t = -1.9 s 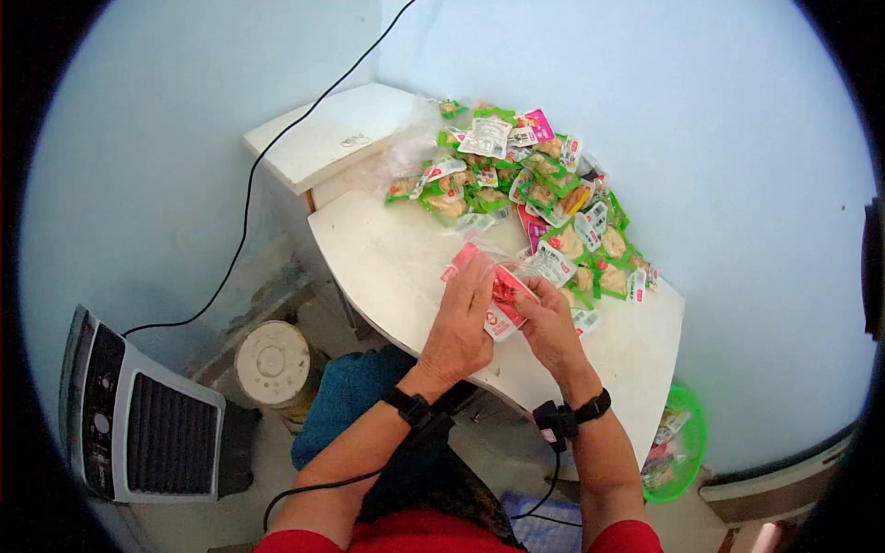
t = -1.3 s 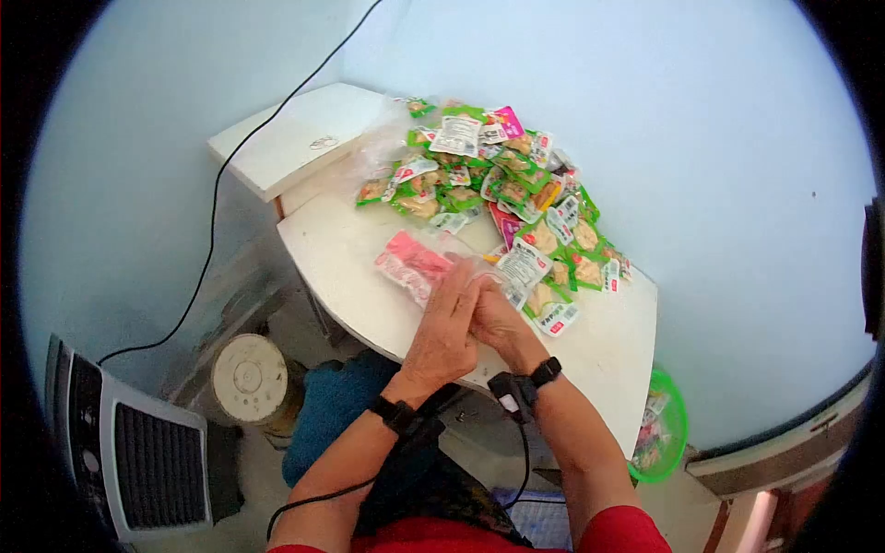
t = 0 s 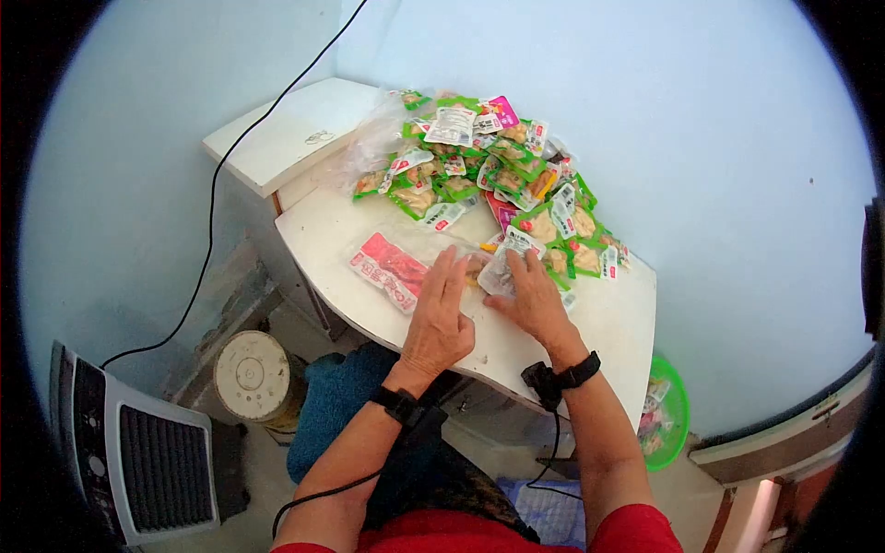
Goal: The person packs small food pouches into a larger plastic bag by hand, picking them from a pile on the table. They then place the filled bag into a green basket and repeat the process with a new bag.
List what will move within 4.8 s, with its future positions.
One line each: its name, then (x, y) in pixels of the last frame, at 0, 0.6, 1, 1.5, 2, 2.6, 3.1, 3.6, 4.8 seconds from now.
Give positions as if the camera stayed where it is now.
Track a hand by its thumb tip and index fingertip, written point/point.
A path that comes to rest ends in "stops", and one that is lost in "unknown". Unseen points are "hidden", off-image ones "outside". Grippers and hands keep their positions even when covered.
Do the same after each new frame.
clear plastic zip bag: (408, 267) (407, 267) (406, 269) (407, 269) (412, 262) (425, 256) (421, 261) stops
purple and white food pouch: (509, 263) (577, 254) (534, 303) (491, 299) (434, 258) (429, 247) (432, 253) (431, 252) hidden
light green food pouch: (563, 293) (563, 293) (563, 293) (563, 293) (563, 293) (563, 293) (563, 293) (557, 296) (450, 254)
left hand: (453, 312)/(463, 257) (454, 314)/(462, 255) (453, 314)/(468, 256) (466, 315)/(474, 256) (464, 313)/(473, 261) (467, 312)/(477, 260) stops
right hand: (492, 298)/(513, 256) (596, 264)/(585, 260) (575, 304)/(556, 293) (514, 295)/(494, 281) (469, 265)/(453, 251) (450, 259)/(438, 252) (564, 281)/(580, 276) (570, 297)/(574, 298) (476, 268)/(465, 254)

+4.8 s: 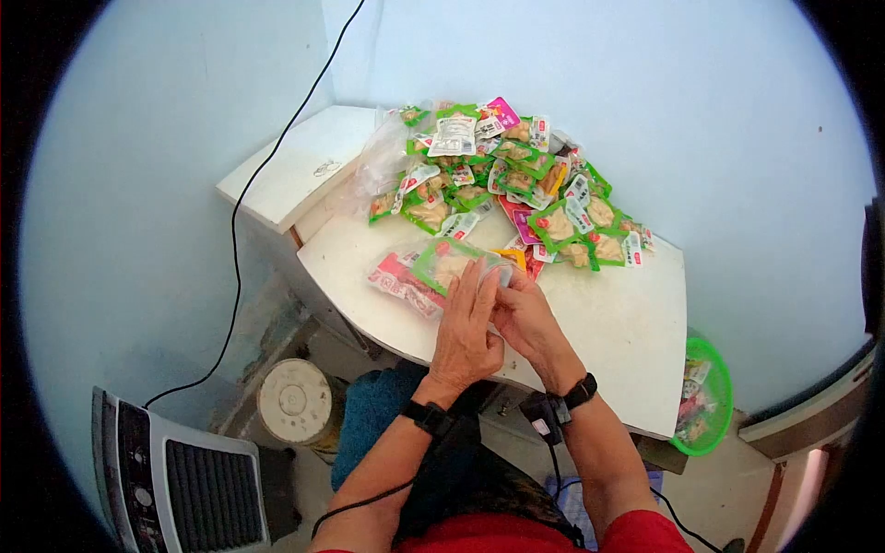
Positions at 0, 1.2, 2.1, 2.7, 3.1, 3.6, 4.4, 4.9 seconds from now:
light green food pouch: (458, 268) (419, 277) (419, 278) (418, 279) (418, 278) (417, 278) (406, 279) (402, 280)
dark green food pouch: (575, 253) (578, 255) (572, 289) (569, 312) (570, 317) (579, 335) (516, 297) (457, 260)
right hand: (492, 276)/(479, 263) (588, 266)/(585, 246) (577, 294)/(582, 289) (564, 304)/(579, 281) (568, 308)/(581, 286) (591, 322)/(592, 315) (531, 297)/(522, 283) (490, 269)/(477, 260)

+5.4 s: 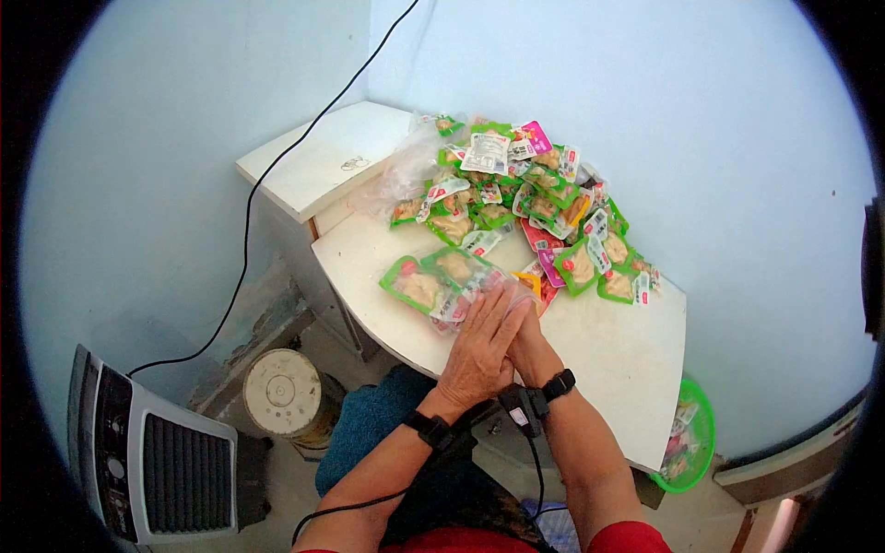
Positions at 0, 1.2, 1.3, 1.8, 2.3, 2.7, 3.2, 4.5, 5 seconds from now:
clear plastic zip bag: (445, 289) (470, 289) (470, 290) (480, 297) (472, 302) (385, 461) (359, 491) (406, 504) (371, 503)
red and pink food pouch: hidden hidden hidden hidden hidden (389, 491) (363, 507) (392, 518) (382, 513)
light green food pouch: (422, 290) (440, 292) (441, 292) (450, 296) (440, 298) hidden hidden hidden hidden
dark green food pouch: (462, 270) (475, 269) (478, 271) (486, 273) (481, 288) hidden hidden hidden hidden
left hand: (504, 346)/(522, 300) (505, 375)/(540, 341) (498, 378)/(532, 348) (475, 369)/(483, 357) (409, 352)/(421, 339) (261, 422)/(258, 414) (276, 457)/(273, 443) (389, 492)/(383, 492) (285, 475)/(274, 472)
right hand: (520, 281)/(489, 273) (536, 299)/(534, 288) (536, 294)/(532, 289) (542, 307)/(534, 295) (535, 299)/(537, 293) (493, 379)/(495, 376) (430, 446)/(428, 445) (425, 486)/(431, 477) (412, 489)/(418, 485)

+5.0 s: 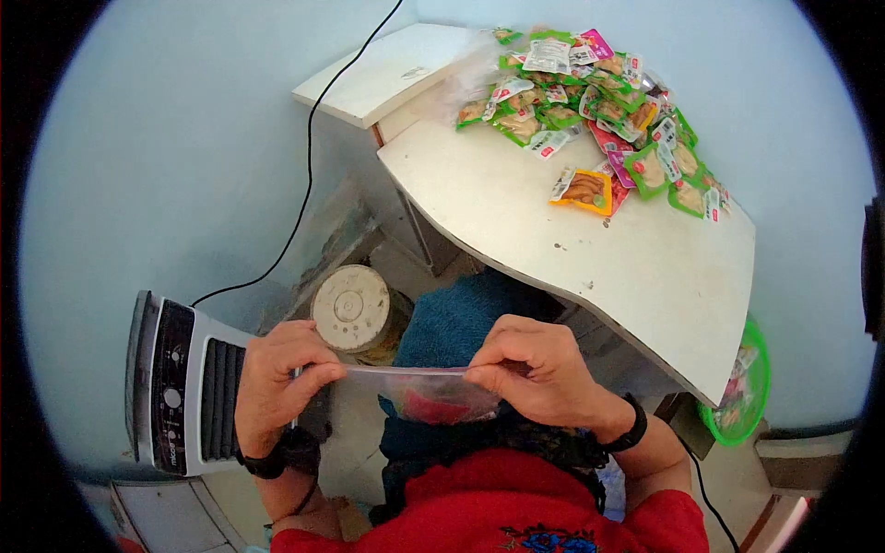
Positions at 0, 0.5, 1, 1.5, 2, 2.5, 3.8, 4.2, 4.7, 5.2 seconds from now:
clear plastic zip bag: (426, 393) (444, 410) (450, 408) (426, 399) (433, 426) (437, 424) (751, 367) (742, 370) (738, 363) hidden
red and pink food pouch: (437, 405) (446, 410) (456, 415) hidden hidden hidden hidden hidden hidden hidden
left hand: (338, 365)/(327, 362) (434, 402)/(422, 386) (417, 421)/(405, 411) (408, 369)/(402, 371) (441, 407)/(440, 406) (444, 397)/(446, 397) (484, 327)/(485, 346) (487, 325)/(488, 345) (500, 329)/(501, 348) (458, 202)/(466, 212)
right hand: (472, 375)/(479, 371) (452, 399)/(457, 393) (459, 437)/(447, 381) (462, 442)/(439, 424) (489, 428)/(478, 374) (479, 441)/(474, 414) (759, 374)/(758, 379) (747, 382)/(757, 376) (744, 367)/(751, 358) (781, 323)/(769, 313)

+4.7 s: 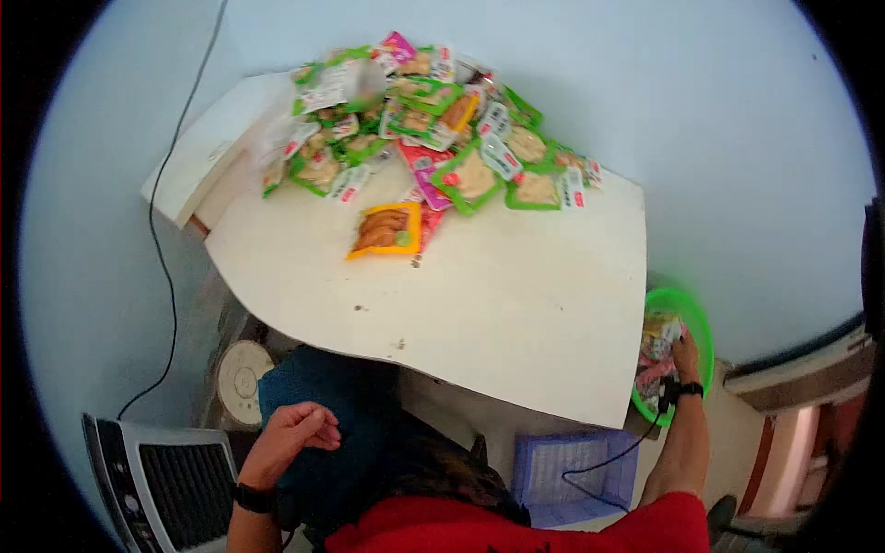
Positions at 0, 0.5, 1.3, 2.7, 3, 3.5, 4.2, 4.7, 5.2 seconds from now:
clear plastic zip bag: hidden hidden (262, 118) (273, 112) (253, 97) (288, 148) (340, 288) (295, 291) (287, 293)
left hand: (320, 408)/(333, 423) (239, 298)/(255, 302) (270, 169)/(260, 154) (251, 126)/(247, 121) (225, 90)/(224, 85) (178, 177)/(183, 159) (278, 310)/(292, 294) (235, 309)/(239, 317) (230, 312)/(234, 318)
right hand: (674, 339)/(681, 326) (690, 317)/(672, 304) (376, 243)/(341, 270) (385, 244)/(351, 260) (394, 240)/(360, 254) (391, 237)/(372, 212) (381, 263)/(354, 261) (374, 250)/(360, 257) (369, 272)/(372, 277)

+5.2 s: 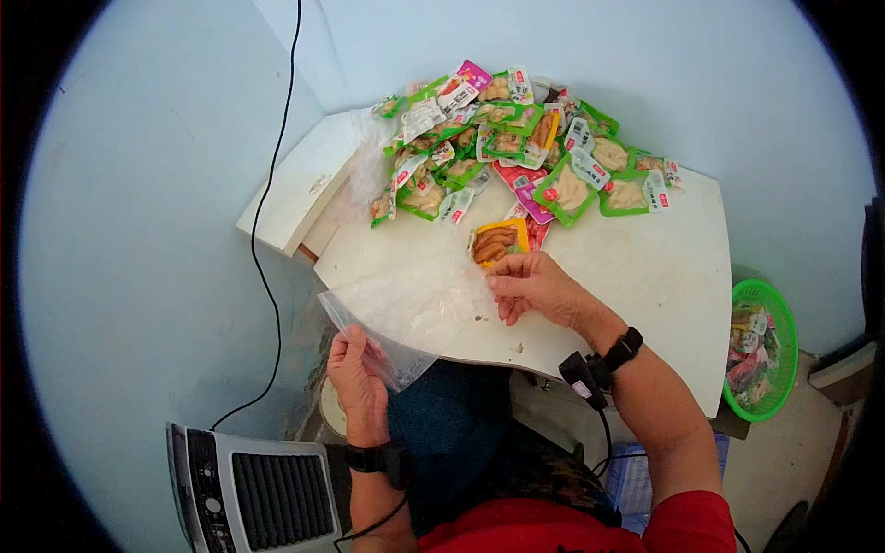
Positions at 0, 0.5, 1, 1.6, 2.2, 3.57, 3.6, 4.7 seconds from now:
clear plastic zip bag: (412, 307) (401, 315) (291, 279) (469, 268) (436, 274) (419, 266) (419, 266) (394, 269)
orange food pouch: (498, 243) (498, 243) (498, 243) (498, 243) (498, 243) (498, 243) (498, 243) (484, 260)
left hand: (353, 327)/(357, 333) (339, 334)/(345, 338) (321, 320)/(314, 316) (480, 300)/(474, 293) (441, 297)/(438, 296) (438, 316)/(428, 271) (438, 317)/(427, 269) (435, 307)/(407, 254)
right hand: (490, 283)/(492, 288) (501, 265)/(508, 273) (493, 263)/(494, 276) (489, 274)/(488, 284) (488, 284)/(489, 291) (511, 265)/(496, 246) (516, 260)/(504, 240) (489, 296)/(476, 258)

